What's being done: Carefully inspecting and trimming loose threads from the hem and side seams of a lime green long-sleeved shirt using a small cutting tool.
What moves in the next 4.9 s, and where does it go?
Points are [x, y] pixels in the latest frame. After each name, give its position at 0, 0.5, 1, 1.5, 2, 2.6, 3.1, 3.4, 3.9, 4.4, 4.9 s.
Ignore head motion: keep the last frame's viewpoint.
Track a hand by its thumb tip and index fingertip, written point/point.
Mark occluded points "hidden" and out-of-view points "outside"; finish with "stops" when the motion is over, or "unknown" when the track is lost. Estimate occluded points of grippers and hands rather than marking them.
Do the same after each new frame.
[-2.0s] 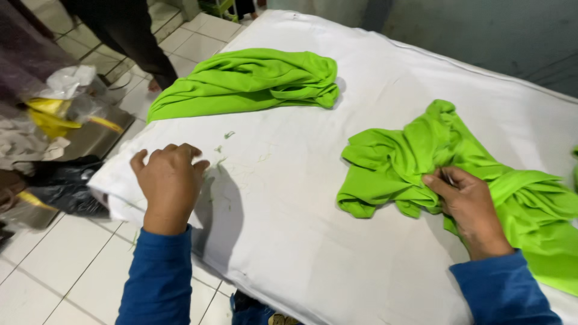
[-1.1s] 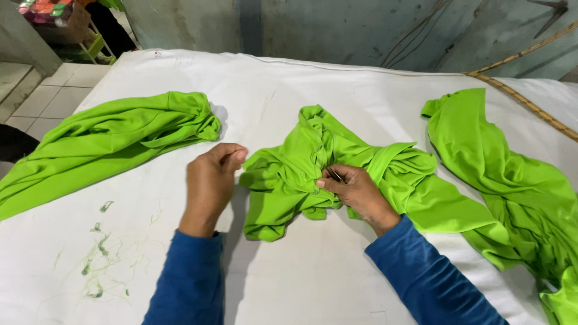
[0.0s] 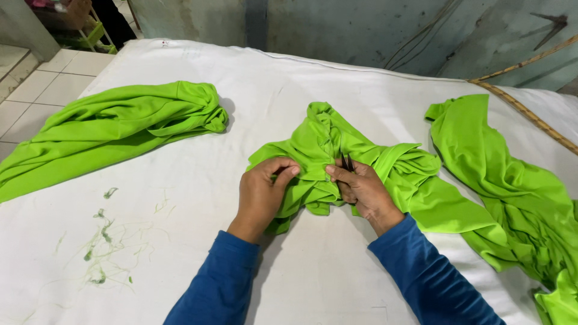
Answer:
lime green long-sleeved shirt: [327, 158] [328, 159] [323, 155] [336, 148] [340, 154] [344, 156] [340, 158] [339, 158] [335, 170] [319, 171] [343, 146]
small black thread snips: [346, 165] [350, 165] [337, 169] [345, 168] [331, 182] [334, 188] [329, 191] [327, 190] [369, 157] [334, 144] [350, 163]
left hand: [299, 171]/[298, 170] [233, 182]/[233, 182] [287, 211]/[291, 192] [309, 185]/[313, 185] [316, 182]/[316, 183] [317, 188]/[318, 188] [315, 192]/[313, 190] [314, 192]/[312, 193] [162, 234]/[159, 237] [239, 198]/[233, 176] [325, 167]/[319, 157]
right hand: [328, 173]/[332, 171] [334, 172]/[333, 175] [318, 183]/[326, 175] [321, 182]/[328, 170] [323, 196]/[319, 177] [336, 199]/[333, 190] [335, 200]/[333, 197] [334, 201]/[331, 198] [364, 173]/[370, 158] [321, 145]/[327, 145] [330, 175]/[330, 168]

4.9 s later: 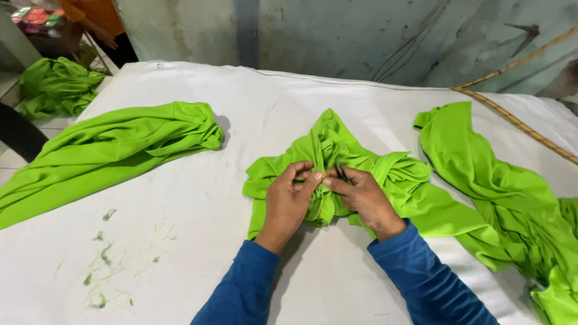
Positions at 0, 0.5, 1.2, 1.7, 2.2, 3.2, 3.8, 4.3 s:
lime green long-sleeved shirt: [334, 158] [341, 174] [367, 181] [359, 183] [350, 180] [339, 190] [357, 179] [358, 173]
small black thread snips: [341, 173] [364, 192] [392, 205] [386, 210] [360, 219] [390, 190] [374, 209] [369, 192]
left hand: [317, 179]/[312, 170] [335, 215]/[334, 218] [344, 213]/[346, 217] [344, 209]/[347, 212] [346, 214]/[345, 214] [159, 219]/[154, 229] [349, 203]/[346, 199] [343, 205]/[333, 191]
right hand: [323, 187]/[323, 179] [350, 194]/[351, 192] [370, 213]/[384, 223] [368, 221]/[381, 201] [358, 231]/[358, 221] [373, 194]/[376, 187] [353, 217]/[355, 215] [348, 199]/[346, 197]

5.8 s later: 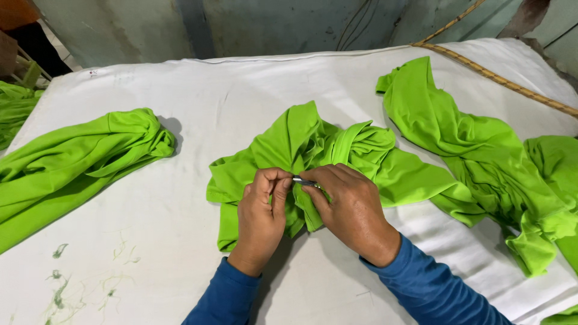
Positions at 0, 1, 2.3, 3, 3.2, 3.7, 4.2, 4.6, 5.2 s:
lime green long-sleeved shirt: [312, 155] [302, 175] [311, 162] [312, 152] [305, 145] [303, 144] [314, 153] [294, 157] [275, 158]
small black thread snips: [306, 181] [329, 198] [389, 157] [416, 131] [405, 127] [415, 131] [395, 155] [357, 172] [366, 174]
left hand: [286, 183]/[288, 182] [113, 284]/[82, 269] [321, 210]/[299, 153] [241, 126]/[243, 116] [268, 116]/[254, 97] [302, 173]/[294, 173] [155, 256]/[144, 235] [341, 211]/[319, 190] [209, 155]/[221, 154]
right hand: [305, 190]/[301, 183] [314, 218]/[327, 205] [367, 166]/[376, 168] [398, 129]/[398, 126] [389, 129]/[390, 127] [395, 136]/[395, 132] [376, 165]/[389, 167] [341, 182]/[329, 162] [340, 192]/[344, 165]

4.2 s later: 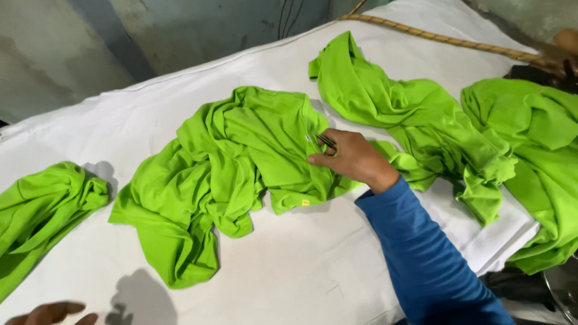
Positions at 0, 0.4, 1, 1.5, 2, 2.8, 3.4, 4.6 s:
lime green long-sleeved shirt: [248, 162] [218, 178] [208, 180] [200, 202] [205, 223] [216, 218] [217, 202] [217, 216]
small black thread snips: [327, 144] [281, 178] [300, 172] [276, 252] [271, 297] [294, 141] [288, 141] [343, 197]
left hand: [108, 316]/[90, 298] [279, 220]/[259, 201] [138, 195]/[155, 188] [126, 197]/[144, 186] [97, 214]/[84, 210] [198, 212]/[190, 213] [251, 239]/[254, 238] [300, 237]/[312, 222]
right hand: [311, 159]/[325, 157] [265, 194]/[253, 174] [279, 198]/[278, 169] [265, 281]/[253, 262] [268, 322]/[242, 312] [273, 146]/[275, 147] [271, 157]/[272, 147] [317, 210]/[312, 187]

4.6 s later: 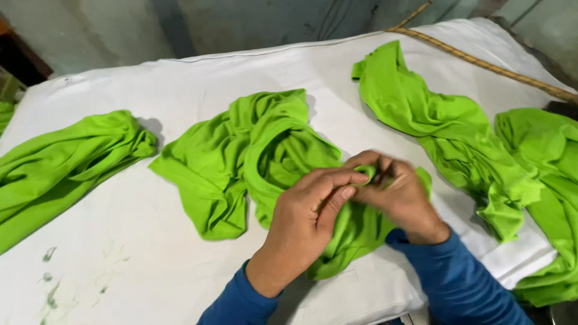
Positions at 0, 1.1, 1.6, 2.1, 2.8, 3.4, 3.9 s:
lime green long-sleeved shirt: [271, 172] [331, 127] [326, 121] [323, 129] [343, 147] [343, 140] [337, 145]
small black thread snips: [383, 179] hidden [325, 154] [362, 134] [414, 149] [403, 152] [370, 178]
left hand: [349, 196]/[361, 187] [188, 173]/[186, 167] [201, 181]/[195, 160] [168, 180]/[139, 153] [160, 184]/[136, 170] [355, 189]/[341, 167] [260, 175]/[270, 163]
right hand: [356, 187]/[354, 166] [445, 29]/[443, 46] [302, 161]/[306, 153] [362, 145]/[352, 131] [401, 147]/[398, 144] [375, 156]/[374, 151] [358, 180]/[351, 170]

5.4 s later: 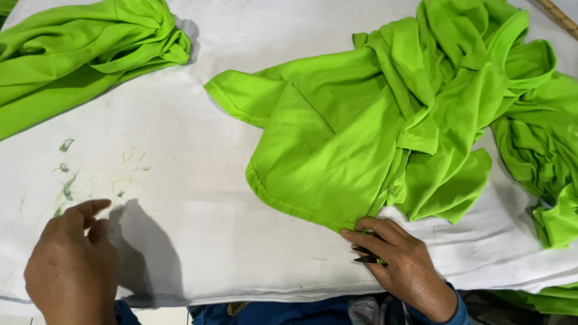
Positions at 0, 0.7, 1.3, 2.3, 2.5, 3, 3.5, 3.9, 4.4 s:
lime green long-sleeved shirt: [379, 122] [374, 126] [367, 124] [374, 122] [377, 123] [400, 121] [395, 126] [399, 125] [403, 115]
small black thread snips: [368, 256] [356, 238] [309, 223] [341, 239] [384, 249] [424, 252] [438, 262] [401, 244] [356, 226]
left hand: [114, 224]/[109, 207] [293, 219]/[283, 213] [281, 225]/[278, 224] [263, 217]/[256, 209] [291, 230]/[294, 224] [328, 222]/[318, 200] [338, 224]/[338, 218] [327, 231]/[316, 210] [327, 224]/[319, 201]
right hand: [362, 252]/[344, 237] [340, 245]/[335, 222] [302, 231]/[304, 218] [349, 246]/[331, 230] [375, 248]/[367, 237] [400, 247]/[402, 238] [409, 251]/[410, 242] [380, 259]/[381, 227] [345, 243]/[349, 223]

